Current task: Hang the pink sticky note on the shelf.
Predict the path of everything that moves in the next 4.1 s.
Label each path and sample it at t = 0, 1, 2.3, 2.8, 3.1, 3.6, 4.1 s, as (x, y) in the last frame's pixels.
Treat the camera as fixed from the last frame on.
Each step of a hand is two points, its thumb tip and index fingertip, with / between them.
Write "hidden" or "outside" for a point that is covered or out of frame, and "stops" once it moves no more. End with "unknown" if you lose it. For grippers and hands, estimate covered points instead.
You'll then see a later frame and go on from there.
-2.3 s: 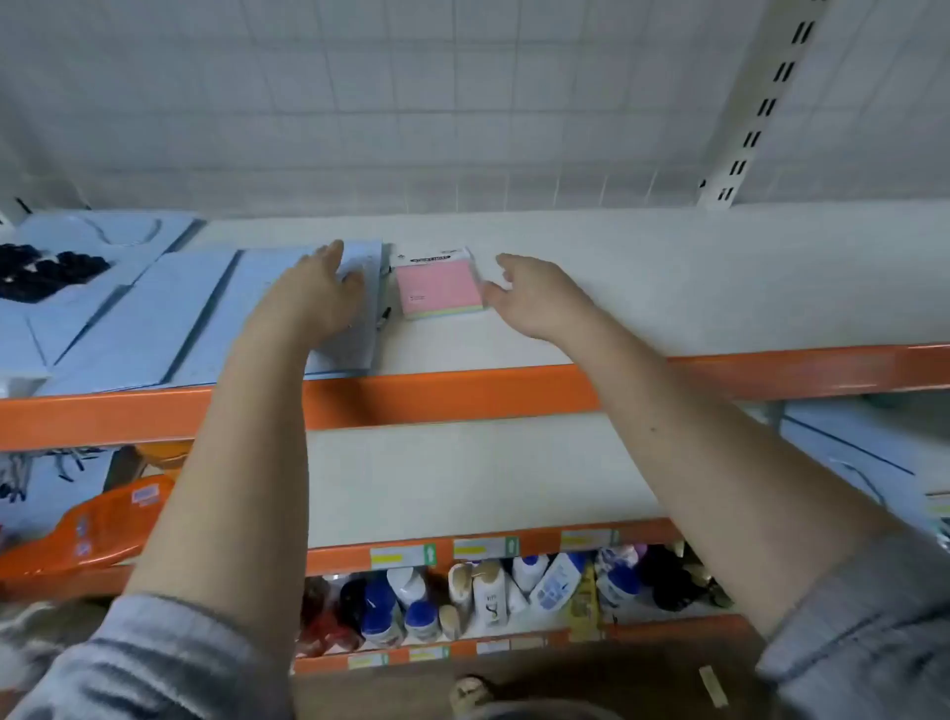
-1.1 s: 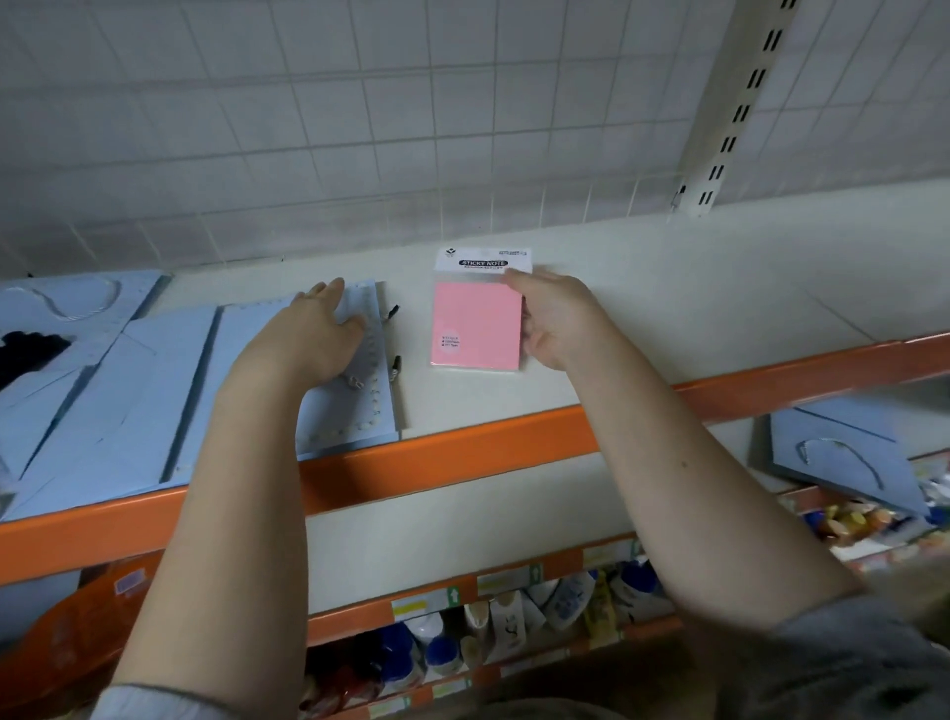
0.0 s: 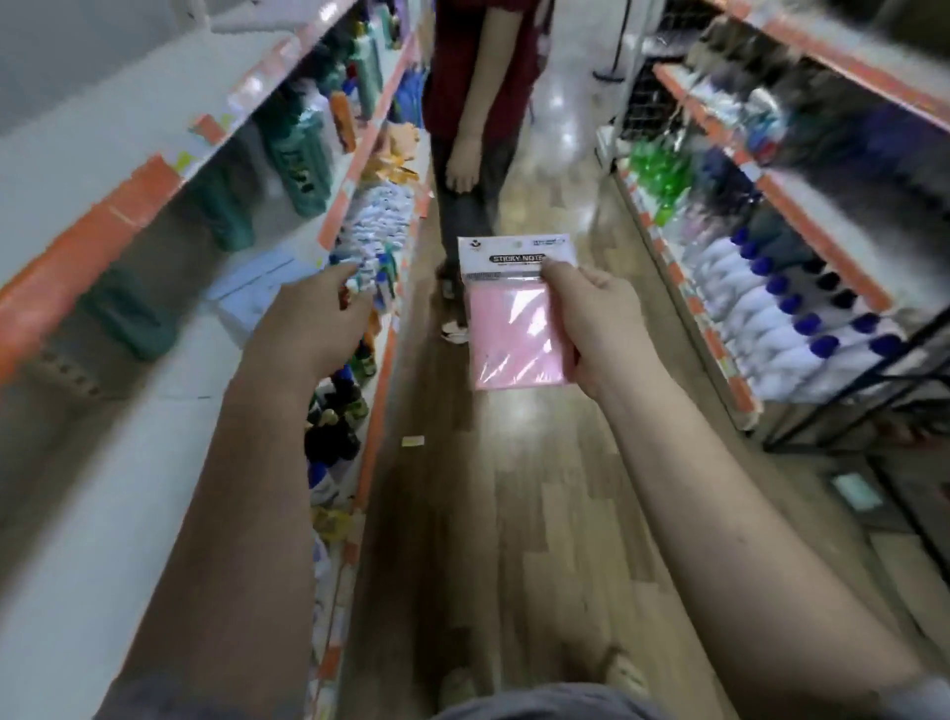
pink sticky note pack: (518, 315) outside outside outside outside outside outside
left hand: (370, 282)/(358, 250) outside outside outside outside outside outside
right hand: (536, 272)/(532, 295) outside outside outside outside outside outside

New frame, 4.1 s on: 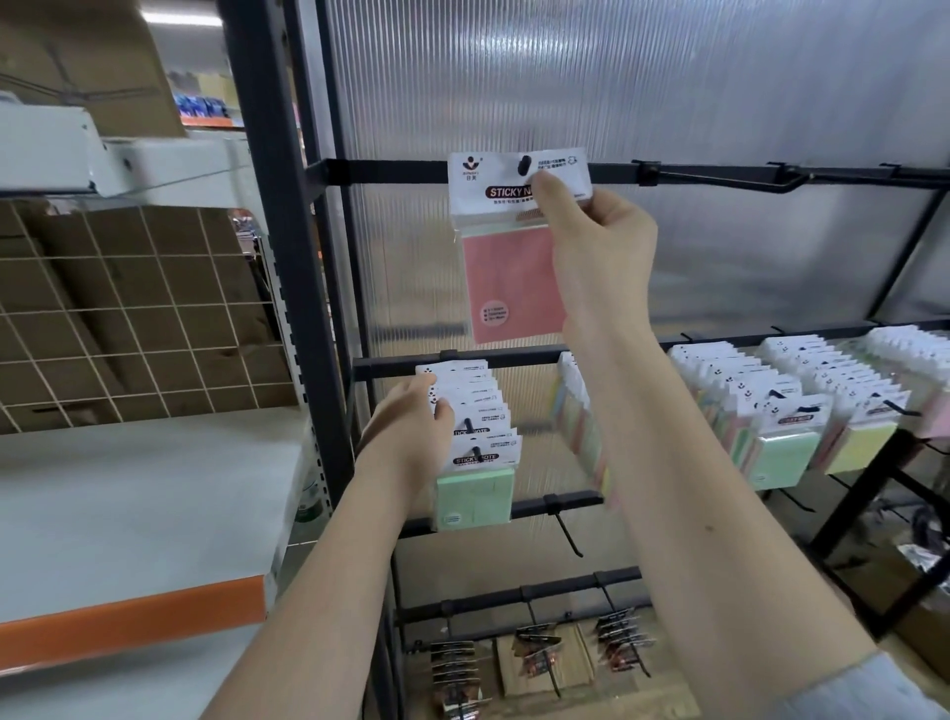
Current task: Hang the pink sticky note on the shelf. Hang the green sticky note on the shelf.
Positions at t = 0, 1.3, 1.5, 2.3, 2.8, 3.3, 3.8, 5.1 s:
pink sticky note pack: (515, 249) (471, 230) (471, 230) (471, 230) (471, 230) (471, 230) (471, 230) hidden
green sticky note pack: (477, 487) (477, 487) (477, 487) (488, 485) (493, 510) (488, 497) (484, 495) (432, 511)
pink sticky note pack: (629, 473) (629, 473) (629, 473) (629, 473) (629, 473) (638, 460) (645, 474) (547, 253)
left hand: (438, 391)/(429, 366) (437, 417)/(439, 386) (446, 441)/(441, 404) (461, 486)/(444, 477) (452, 497)/(462, 497) (445, 463)/(455, 475) (444, 464)/(443, 471) (365, 474)/(389, 499)
right hand: (536, 177)/(531, 212) (532, 227)/(520, 238) (561, 272)/(551, 288) (708, 437)/(696, 436) (691, 435)/(682, 427) (671, 426)/(681, 427) (672, 440)/(680, 468) (568, 166)/(575, 208)

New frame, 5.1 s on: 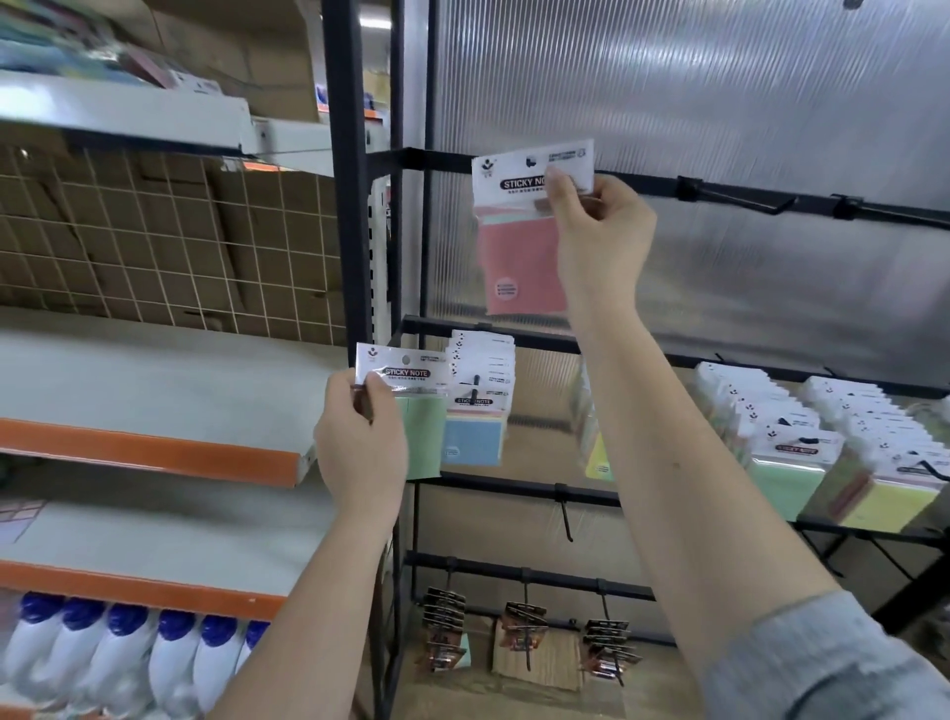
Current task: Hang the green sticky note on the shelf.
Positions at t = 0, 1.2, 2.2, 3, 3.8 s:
green sticky note pack: (411, 414) (424, 369) (573, 360) (775, 281) (752, 266)
pink sticky note pack: (528, 232) (510, 220) stops
left hand: (370, 374)/(381, 394) (387, 333)/(400, 346) (548, 314)/(542, 329) (758, 225)/(763, 238) (738, 208)/(728, 225)
right hand: (556, 167)/(553, 199) (536, 189)/(533, 211) (732, 341)/(722, 356) (806, 421)/(790, 417) (801, 412)/(785, 408)

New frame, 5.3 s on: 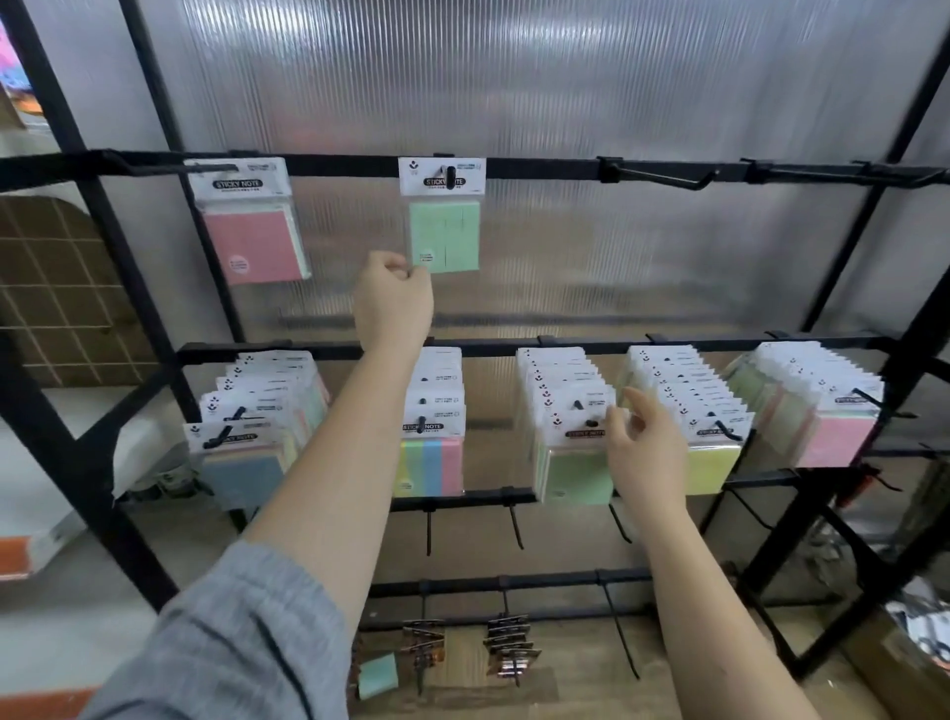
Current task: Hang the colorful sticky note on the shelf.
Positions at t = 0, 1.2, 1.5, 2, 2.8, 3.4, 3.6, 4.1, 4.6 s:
green sticky note pack: (579, 462) (589, 470) (593, 451) (582, 412) (462, 249) (449, 246) (449, 233) (444, 219) (446, 219)
multicolor striped sticky note pack: (430, 456) (430, 456) (429, 454) (426, 461) (321, 430) (315, 422) (315, 416) (327, 395) (356, 362)
left hand: (412, 269)/(406, 260) (385, 434)/(377, 427) (398, 441)/(385, 444) (388, 431)/(398, 466) (257, 370)/(278, 411) (245, 364)/(268, 399) (245, 360)/(271, 390) (258, 346)/(278, 381) (314, 308)/(298, 362)
right hand: (614, 404)/(622, 384) (624, 445)/(606, 484) (634, 430)/(608, 469) (612, 380)/(610, 433) (485, 183)/(472, 232) (472, 184)/(472, 232) (470, 180)/(469, 217) (460, 176)/(470, 189) (516, 205)/(510, 206)

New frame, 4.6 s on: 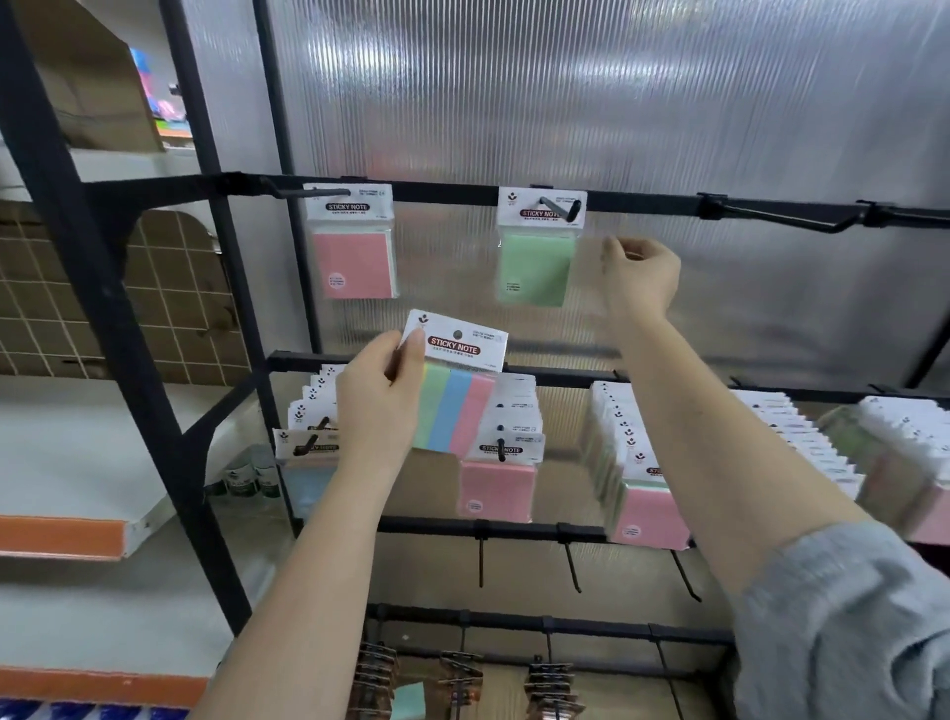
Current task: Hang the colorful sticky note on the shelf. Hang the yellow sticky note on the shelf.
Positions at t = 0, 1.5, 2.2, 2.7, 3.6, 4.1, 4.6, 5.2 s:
multicolor striped sticky note pack: (448, 384) (861, 293) (868, 280) (776, 272) (712, 253) stops
yellow sticky note pack: (813, 522) (813, 522) (813, 522) (813, 522) (813, 522) (815, 522) (832, 542) (900, 554)
left hand: (417, 329)/(399, 380) (809, 221)/(805, 282) (812, 213)/(836, 261) (758, 217)/(744, 256) (708, 219)/(669, 235) (672, 313)/(640, 302) (622, 390)/(621, 375) (626, 460)/(614, 454)
right hand: (612, 238)/(606, 239) (825, 451)/(817, 460) (814, 450)/(805, 460) (814, 453)/(805, 457) (836, 454)/(823, 445) (857, 508)/(825, 496) (851, 514)/(833, 538) (928, 523)/(912, 563)

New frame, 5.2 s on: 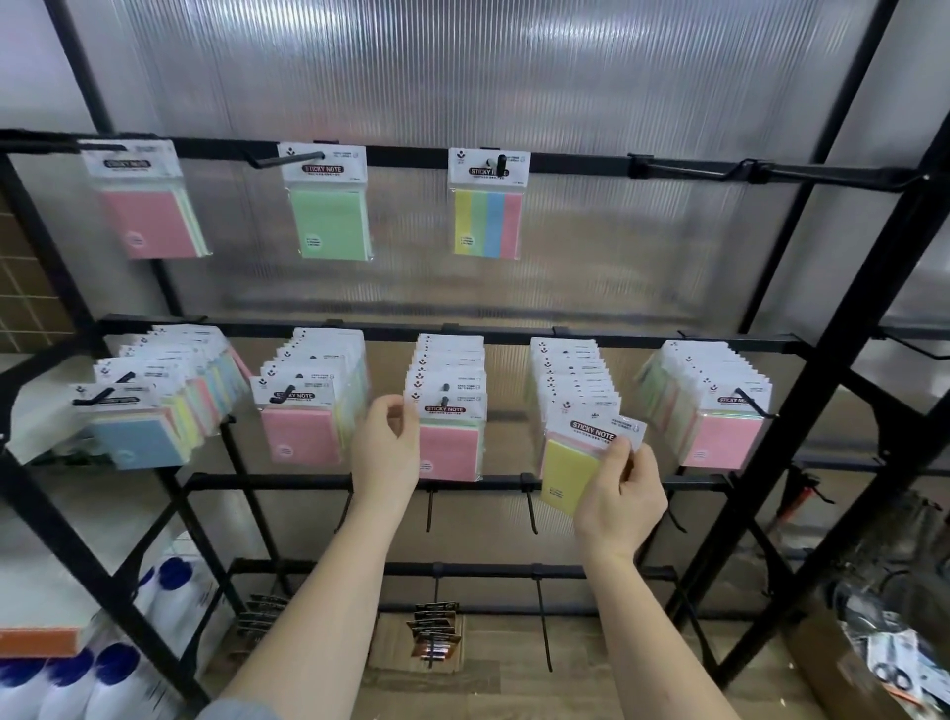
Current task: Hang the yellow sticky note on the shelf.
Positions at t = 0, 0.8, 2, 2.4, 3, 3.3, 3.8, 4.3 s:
yellow sticky note pack: (580, 462) (593, 403) (696, 265) (711, 237) (636, 220) stops
pink sticky note pack: (447, 439) (448, 455) (505, 337) (562, 338) (564, 318) (553, 316) (516, 327) (231, 378)
left hand: (407, 400)/(406, 397) (410, 415)/(430, 443) (464, 296)/(463, 337) (507, 300)/(514, 340) (507, 282)/(516, 320) (488, 283)/(498, 320) (451, 287)/(457, 333) (193, 310)/(195, 359)
right hand: (626, 438)/(607, 471) (651, 382)/(624, 412) (762, 212)/(745, 272) (769, 167)/(733, 224) (669, 173)/(665, 190) (647, 161)/(665, 166) (650, 227)/(665, 208) (509, 320)/(509, 301)

